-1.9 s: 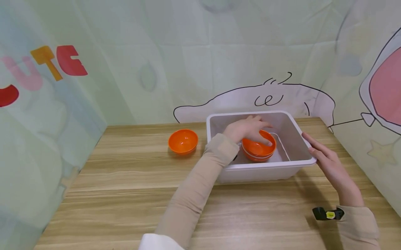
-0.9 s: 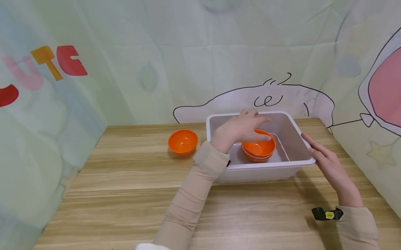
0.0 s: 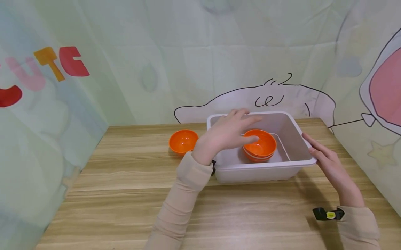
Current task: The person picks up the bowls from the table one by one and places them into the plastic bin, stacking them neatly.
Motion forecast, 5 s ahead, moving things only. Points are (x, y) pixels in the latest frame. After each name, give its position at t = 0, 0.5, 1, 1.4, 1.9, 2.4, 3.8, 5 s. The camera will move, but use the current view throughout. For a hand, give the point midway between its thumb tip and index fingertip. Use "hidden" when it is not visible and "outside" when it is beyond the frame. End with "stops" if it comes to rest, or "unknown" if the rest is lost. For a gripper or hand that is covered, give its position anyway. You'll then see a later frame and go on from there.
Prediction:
left hand: (251, 129) (241, 128) (233, 129) (225, 129) (217, 128) (209, 128) (198, 133) (192, 137)

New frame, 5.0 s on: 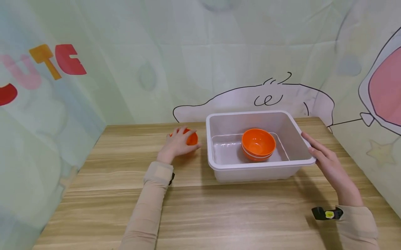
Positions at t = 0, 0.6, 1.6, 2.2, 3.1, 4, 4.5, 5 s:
orange plastic bowl: (183, 140) (183, 140) (184, 141) (183, 140) (187, 134) (191, 126) (199, 123) (206, 119)
left hand: (191, 137) (190, 138) (190, 138) (189, 137) (191, 132) (196, 124) (204, 121) (211, 117)

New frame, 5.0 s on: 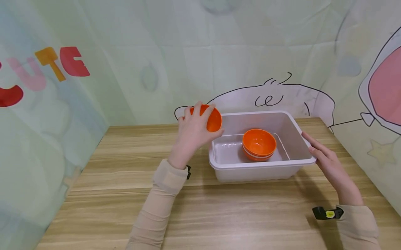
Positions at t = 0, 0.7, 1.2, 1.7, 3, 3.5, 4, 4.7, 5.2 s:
orange plastic bowl: (206, 119) (217, 115) (226, 112) (237, 109) (262, 120) (264, 127) (262, 130) (261, 135) (260, 138)
left hand: (211, 117) (223, 113) (233, 111) (244, 109) (269, 124) (269, 130) (266, 132) (266, 138) (266, 142)

